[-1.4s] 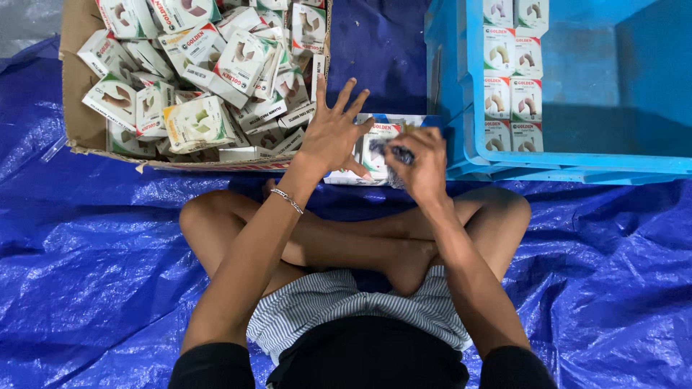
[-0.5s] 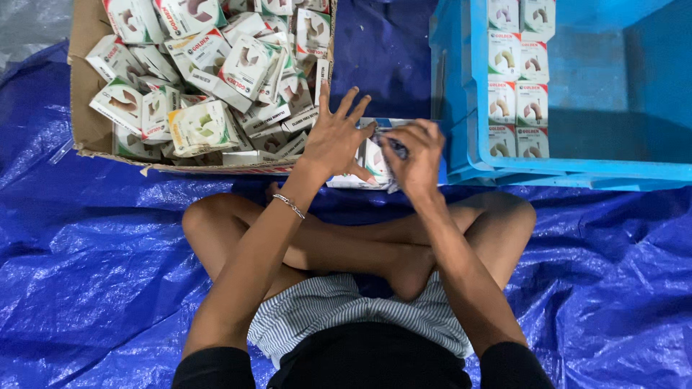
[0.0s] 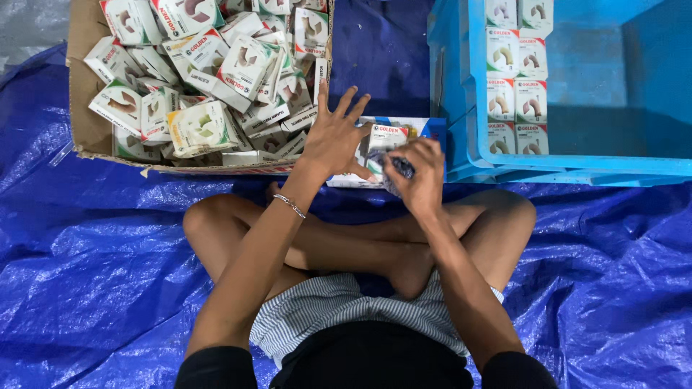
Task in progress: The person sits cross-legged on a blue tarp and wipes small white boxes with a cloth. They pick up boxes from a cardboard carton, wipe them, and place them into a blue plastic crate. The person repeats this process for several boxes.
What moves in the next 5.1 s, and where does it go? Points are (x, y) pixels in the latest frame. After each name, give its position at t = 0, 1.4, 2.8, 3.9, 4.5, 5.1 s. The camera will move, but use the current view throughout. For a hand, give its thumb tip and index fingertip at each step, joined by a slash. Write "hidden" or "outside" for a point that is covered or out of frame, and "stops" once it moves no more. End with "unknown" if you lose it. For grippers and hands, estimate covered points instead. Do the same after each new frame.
dark blue patterned cloth: (397, 170) (391, 163) (390, 165) (402, 147) (403, 172) (401, 138)
right hand: (385, 157)/(388, 155) (387, 159)/(386, 149) (386, 163)/(385, 156) (407, 119)/(410, 125) (403, 154)/(411, 162) (379, 120)/(389, 121)

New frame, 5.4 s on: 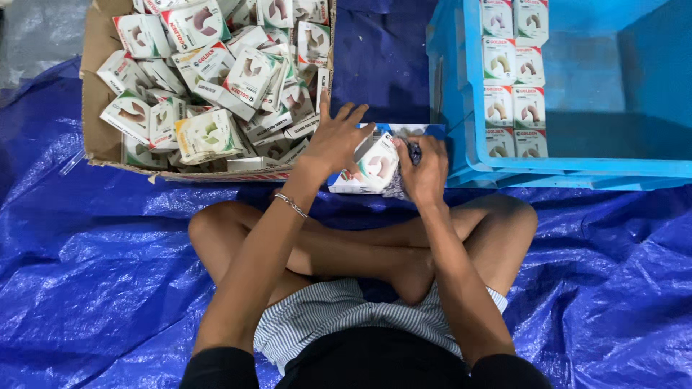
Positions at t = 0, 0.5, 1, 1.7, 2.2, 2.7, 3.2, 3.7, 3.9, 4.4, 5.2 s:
dark blue patterned cloth: (407, 164) (403, 188) (405, 165) (407, 159) (408, 180) (401, 184) (406, 163) (409, 154) (405, 159) (411, 189) (407, 149)
left hand: (359, 178)/(372, 127) (373, 168)/(370, 129) (375, 170)/(372, 132) (373, 170)/(372, 132) (354, 161)/(373, 124) (376, 178)/(375, 130) (378, 178)/(375, 129) (379, 180)/(376, 131) (376, 179)/(375, 131) (372, 154)/(370, 135) (375, 175)/(369, 136)
right hand: (397, 142)/(407, 144) (404, 162)/(411, 163) (409, 134)/(413, 140) (408, 126)/(412, 131) (393, 157)/(404, 159) (394, 157)/(403, 161) (394, 144)/(407, 148) (404, 133)/(412, 136) (393, 127)/(402, 127) (409, 159)/(412, 167) (398, 123)/(406, 133)

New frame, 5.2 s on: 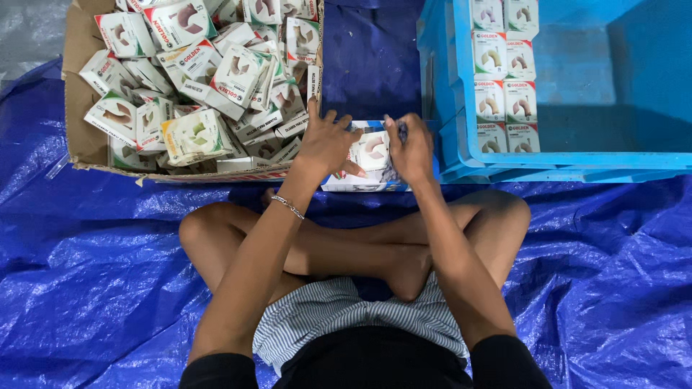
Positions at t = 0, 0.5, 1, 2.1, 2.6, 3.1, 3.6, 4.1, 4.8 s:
dark blue patterned cloth: (398, 146) (401, 166) (405, 164) (399, 148) (392, 151) (395, 185) (389, 149) (406, 149) (363, 146)
right hand: (388, 120)/(397, 130) (397, 142)/(404, 151) (384, 144)/(396, 148) (388, 129)/(397, 139) (373, 143)/(388, 146) (372, 172)/(382, 173) (372, 145)/(380, 145) (403, 118)/(405, 122) (353, 136)/(368, 138)

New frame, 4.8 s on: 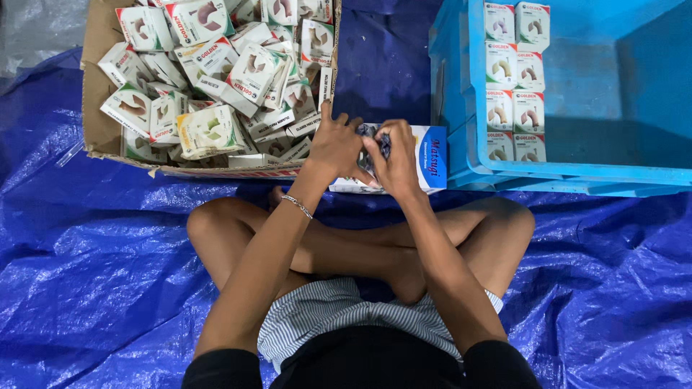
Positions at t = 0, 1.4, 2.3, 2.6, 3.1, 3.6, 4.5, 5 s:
dark blue patterned cloth: (374, 148) (387, 145) (375, 154) (390, 161) (377, 164) (377, 146) (379, 172) (371, 163)
left hand: (373, 183)/(360, 143) (369, 189)/(367, 134) (365, 185)/(360, 142) (370, 188)/(370, 134) stops
right hand: (365, 138)/(380, 140) (384, 160)/(390, 144) (372, 166)/(376, 154) (384, 177)/(392, 161) (368, 179)/(378, 168) (368, 161)/(376, 147) (375, 189)/(382, 169) (371, 178)/(372, 146)

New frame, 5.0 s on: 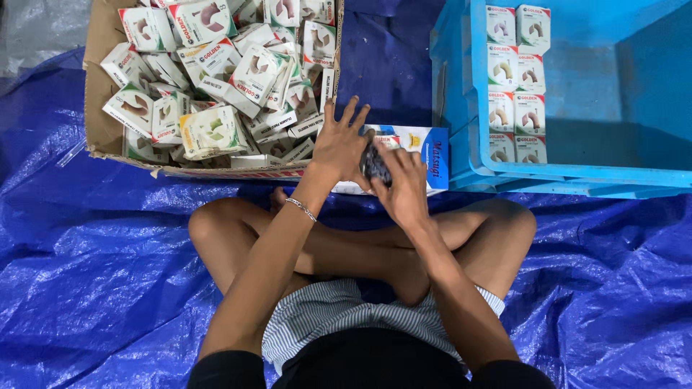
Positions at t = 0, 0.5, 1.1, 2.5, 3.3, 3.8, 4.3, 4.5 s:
dark blue patterned cloth: (374, 164) (384, 152) (414, 153) (400, 146) stops
small white Golden box: (382, 158) (379, 164) (382, 162) (524, 91) (553, 66) (540, 66) stops
left hand: (372, 191)/(371, 135) (376, 192)/(370, 136) (372, 192)/(372, 135) (489, 142)/(492, 64) (526, 99)/(535, 48) (515, 105)/(525, 73) stops
right hand: (374, 179)/(375, 147) (381, 163)/(377, 146) (412, 159)/(420, 140) (526, 138)/(548, 45) (557, 92)/(564, 37) (531, 94)/(538, 56) (524, 88)/(547, 50) (521, 97)/(553, 54)

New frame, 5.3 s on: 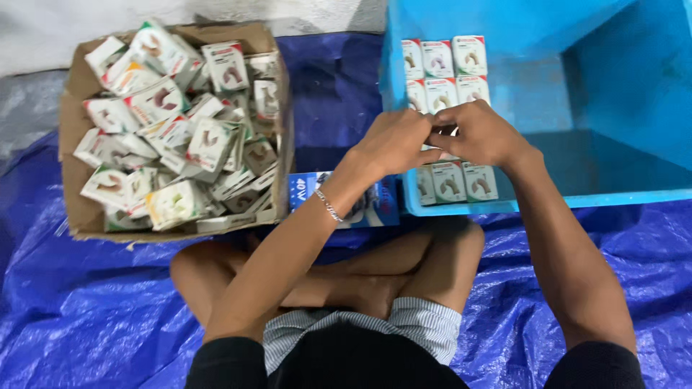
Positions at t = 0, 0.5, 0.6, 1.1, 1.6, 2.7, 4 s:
dark blue patterned cloth: (362, 203) (362, 203) (362, 203) (362, 203) (362, 203) (362, 203) (319, 210)
small white Golden box: hidden hidden hidden (234, 173) (235, 175) (310, 189) (318, 205)
left hand: (440, 156)/(425, 137) (283, 188)/(277, 170) (265, 195)/(263, 173) (219, 176)/(215, 171) (222, 179)/(219, 173) (312, 218)/(299, 160) (321, 225)/(314, 184)
right hand: (427, 139)/(431, 140) (272, 180)/(266, 173) (251, 183)/(247, 177) (247, 174)/(249, 174) (242, 179)/(246, 173) (315, 206)/(325, 170) (325, 220)/(312, 206)

